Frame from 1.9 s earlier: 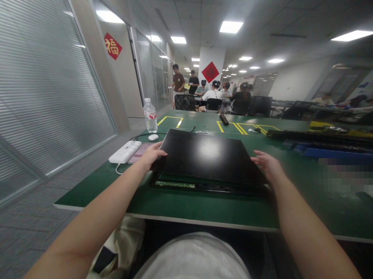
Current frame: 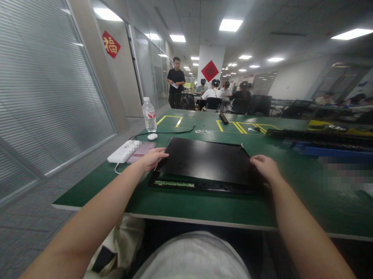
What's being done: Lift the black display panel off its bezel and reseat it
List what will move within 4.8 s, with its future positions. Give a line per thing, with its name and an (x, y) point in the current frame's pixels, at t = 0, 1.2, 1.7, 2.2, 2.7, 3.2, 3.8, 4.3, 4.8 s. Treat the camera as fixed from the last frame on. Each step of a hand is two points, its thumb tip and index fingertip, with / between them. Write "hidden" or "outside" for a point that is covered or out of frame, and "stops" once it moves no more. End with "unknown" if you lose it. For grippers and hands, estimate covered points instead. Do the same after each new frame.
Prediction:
left hand: (172, 157)/(173, 150) (172, 156)/(172, 149) (172, 154)/(172, 148) (170, 157)/(170, 154) (168, 159)/(169, 155) (169, 159)/(169, 155) (173, 167)/(173, 154) (169, 180)/(179, 160) (171, 179)/(182, 163)

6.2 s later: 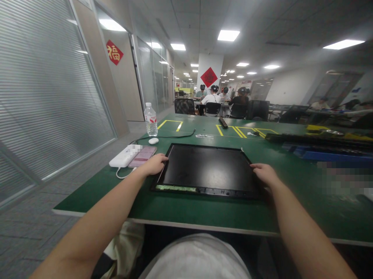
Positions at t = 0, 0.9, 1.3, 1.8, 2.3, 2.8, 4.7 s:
left hand: (163, 165)/(171, 162) (164, 164)/(171, 155) (167, 159)/(170, 149) (173, 158)/(171, 151) (172, 157)/(171, 150) (172, 155)/(172, 149) (172, 167)/(172, 154)

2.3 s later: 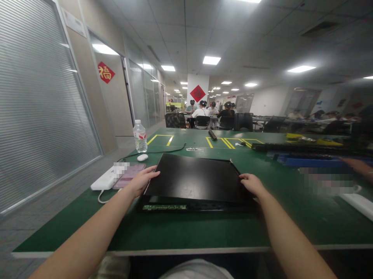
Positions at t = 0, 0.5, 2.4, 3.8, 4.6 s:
black display panel: (196, 178) (196, 177) hidden (256, 166) (256, 166)
left hand: (162, 174)/(161, 166) (161, 173)/(162, 165) (162, 185)/(162, 171) (151, 185)/(162, 175) (152, 186)/(162, 176)

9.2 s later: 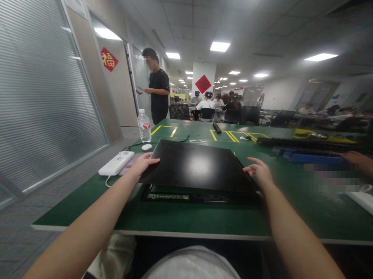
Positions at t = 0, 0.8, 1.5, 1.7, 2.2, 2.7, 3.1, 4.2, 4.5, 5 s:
left hand: (163, 161)/(159, 155) (168, 165)/(163, 161) (168, 166)/(164, 163) (168, 167)/(164, 164) (169, 167)/(165, 163) (170, 167)/(166, 163) (169, 166)/(167, 164) (168, 170)/(168, 162) stops

